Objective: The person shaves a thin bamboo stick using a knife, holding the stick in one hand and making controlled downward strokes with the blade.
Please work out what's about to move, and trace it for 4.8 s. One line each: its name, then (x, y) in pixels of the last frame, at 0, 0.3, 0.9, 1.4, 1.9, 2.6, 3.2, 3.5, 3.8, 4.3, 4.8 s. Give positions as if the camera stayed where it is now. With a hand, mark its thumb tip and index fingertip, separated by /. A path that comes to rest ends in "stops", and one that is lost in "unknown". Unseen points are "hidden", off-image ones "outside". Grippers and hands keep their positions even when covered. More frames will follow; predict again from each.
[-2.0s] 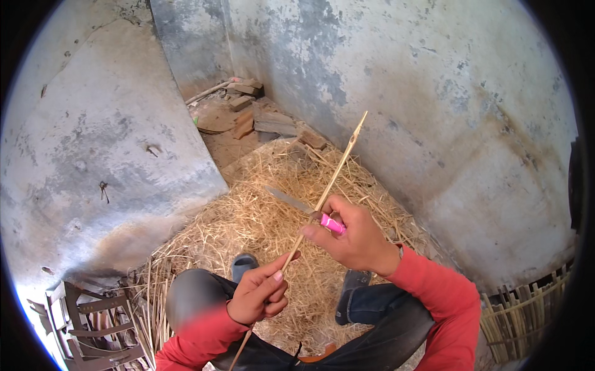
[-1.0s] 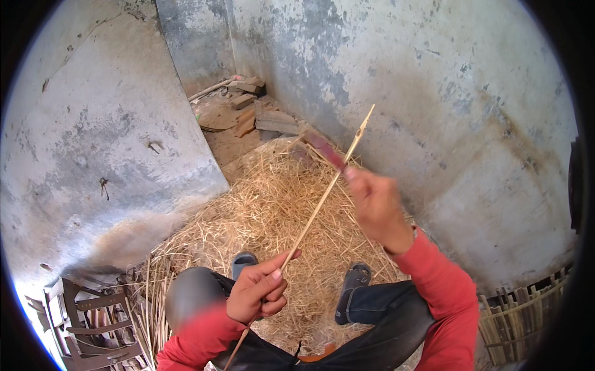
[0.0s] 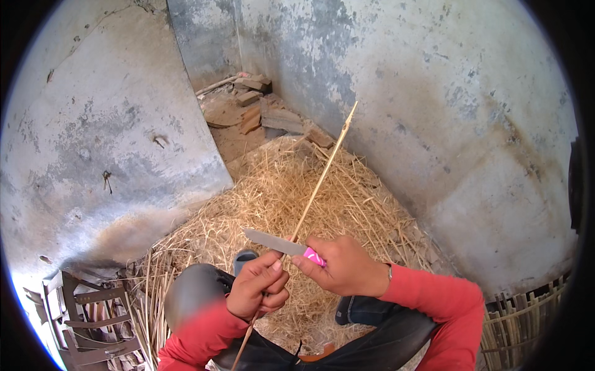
thin bamboo stick: (296, 233) (294, 237) (307, 242) (313, 247) (337, 238) (318, 232) (310, 220) (309, 222) (328, 232) (329, 230) (301, 227)
knife with pink handle: (301, 250) (339, 187) (386, 154) (364, 180) (420, 150) (329, 215) (308, 249) (330, 203) (409, 137) (372, 173) (300, 256)
left hand: (279, 263)/(294, 242) (276, 268)/(291, 245) (282, 273)/(300, 253) (290, 274)/(313, 267) (299, 287)/(311, 280) (290, 275)/(304, 268) (280, 265)/(290, 279) (277, 270)/(285, 284) (284, 280)/(290, 295) (297, 272)/(307, 266) (286, 261)/(296, 240)
right hand: (299, 257)/(317, 260) (329, 202)/(341, 217) (384, 156)/(390, 181) (341, 194)/(351, 209) (409, 153)/(401, 170) (338, 213)/(334, 213) (304, 260)/(324, 258) (325, 212)/(346, 221) (406, 140)/(407, 163) (351, 183)/(352, 192) (296, 264)/(320, 260)

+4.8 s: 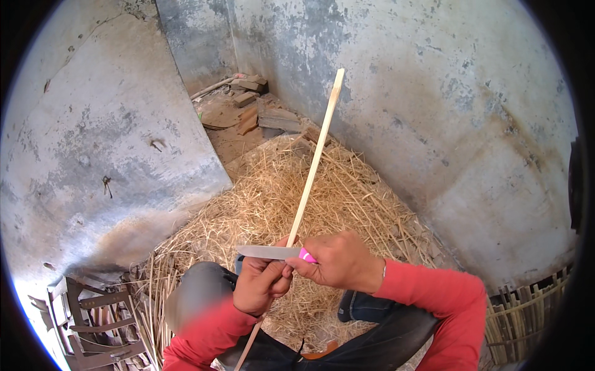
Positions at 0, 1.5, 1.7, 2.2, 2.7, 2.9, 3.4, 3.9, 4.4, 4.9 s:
thin bamboo stick: (297, 224) (299, 247) (305, 244) (310, 251) (307, 251) (306, 250) (316, 255) (323, 241) (294, 248) (294, 259)
knife with pink handle: (296, 253) (360, 152) (367, 146) (392, 159) (433, 147) (416, 162) (409, 139) (423, 130) (323, 212) (403, 140)
left hand: (282, 258)/(292, 237) (276, 272)/(297, 266) (279, 273)/(300, 266) (285, 277)/(304, 269) unknown
right hand: (292, 261)/(316, 256) (356, 158)/(369, 176) (366, 154)/(376, 170) (370, 155)/(376, 153) (423, 138)/(427, 143) (399, 153)/(400, 163) (407, 139)/(411, 150) (395, 136)/(410, 152) (315, 228)/(337, 228) (375, 147)/(384, 164)

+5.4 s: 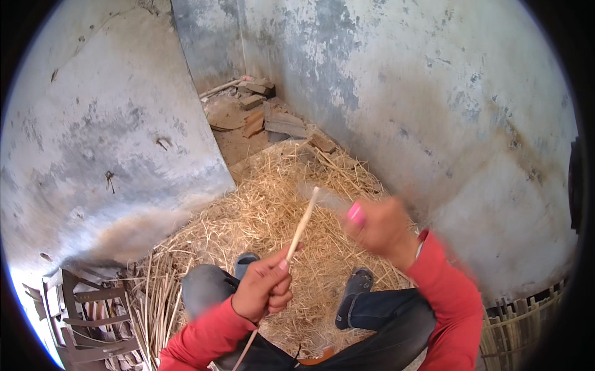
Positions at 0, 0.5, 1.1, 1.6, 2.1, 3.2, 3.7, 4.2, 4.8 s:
knife with pink handle: (346, 208) (323, 210) (335, 198) (326, 216) (329, 205) (406, 151) (311, 233) (363, 180) (368, 176)
left hand: (287, 264)/(302, 248) (276, 261)/(290, 245) (275, 267)/(291, 250) (286, 268)/(291, 245) (294, 272)/(292, 246) (292, 283)/(293, 259) (289, 274)/(288, 252) (280, 274)/(286, 255) (281, 279)/(288, 261)
right hand: (342, 209)/(360, 217) (317, 222)/(337, 226) (330, 204)/(347, 212) (314, 233)/(331, 233) (319, 218)/(323, 216) (394, 151)/(398, 169) (309, 241)/(331, 245) (356, 183)/(367, 200) (363, 180)/(375, 199)

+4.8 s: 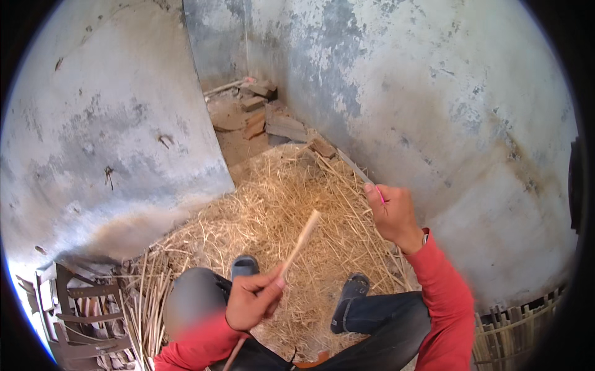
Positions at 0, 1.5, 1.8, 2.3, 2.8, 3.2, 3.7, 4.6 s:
knife with pink handle: (370, 185) (344, 206) (316, 227) (344, 212) (341, 219) (337, 203) (312, 238) (348, 203)
left hand: (283, 284)/(290, 266) (278, 280)/(280, 262) (280, 279)/(285, 264) (286, 285)/(295, 272) (280, 280)/(294, 272) (277, 284)/(292, 280) (277, 280)/(290, 268) (271, 278)/(286, 273)
right hand: (366, 188)/(377, 207) (337, 210)/(353, 228) (312, 236)/(331, 238) (329, 223)/(354, 238) (336, 225)/(354, 238) (333, 210)/(349, 221) (311, 244)/(328, 251) (346, 209)/(355, 224)

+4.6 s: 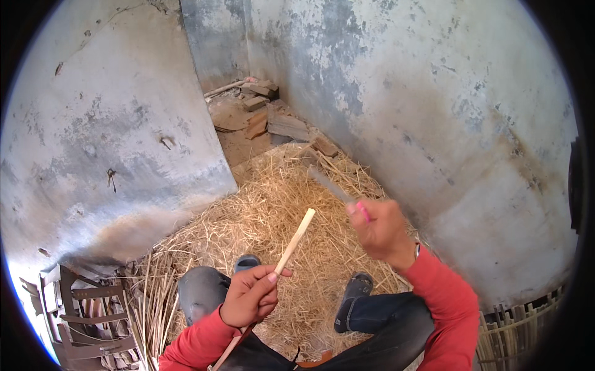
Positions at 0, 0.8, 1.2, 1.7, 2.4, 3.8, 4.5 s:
thin bamboo stick: (278, 270) (276, 271) (278, 276) (295, 280) (289, 275) (284, 271) (330, 261)
knife with pink handle: (351, 201) (311, 245) (346, 199) (352, 215) (338, 217) (318, 235) (425, 160)
left hand: (274, 278)/(290, 273) (267, 270)/(278, 278) (268, 279)/(270, 287) (289, 282)/(302, 291) (287, 281)/(303, 276) (280, 274)/(298, 267) (298, 306)/(310, 296)
right hand: (349, 207)/(359, 223) (310, 249)/(327, 256) (347, 203)/(362, 227) (324, 225)/(325, 227) (347, 217)/(342, 231) (320, 240)/(327, 262) (412, 157)/(406, 171)

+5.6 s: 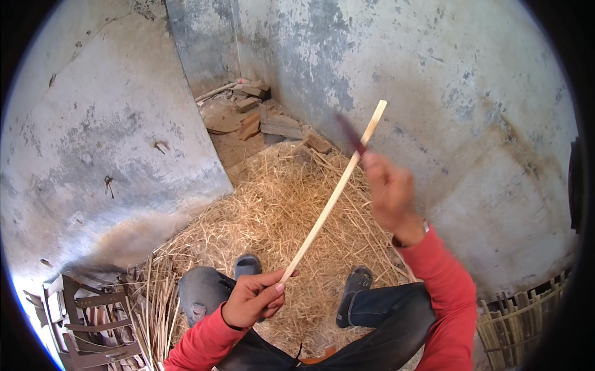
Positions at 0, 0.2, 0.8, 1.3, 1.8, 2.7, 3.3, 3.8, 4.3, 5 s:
knife with pink handle: (362, 151) (380, 134) (339, 197) (340, 187) (348, 175) (419, 138) (357, 173) (426, 142) (357, 181) (378, 156)
left hand: (281, 285)/(296, 271) (283, 288)/(299, 276) (280, 283)/(294, 270) (276, 286)/(290, 272) (278, 283)/(293, 270) (279, 290)/(294, 275) (272, 293)/(286, 281) (279, 299)/(290, 285) (279, 298)/(290, 284) (276, 293)/(292, 279)
right hand: (368, 157)/(369, 175) (385, 137)/(387, 159) (340, 201)/(355, 210) (332, 202)/(352, 211) (343, 182)/(355, 189) (422, 139)/(407, 159) (351, 177)/(365, 191) (430, 143)/(416, 161) (370, 174)/(373, 191) (381, 160)/(371, 167)

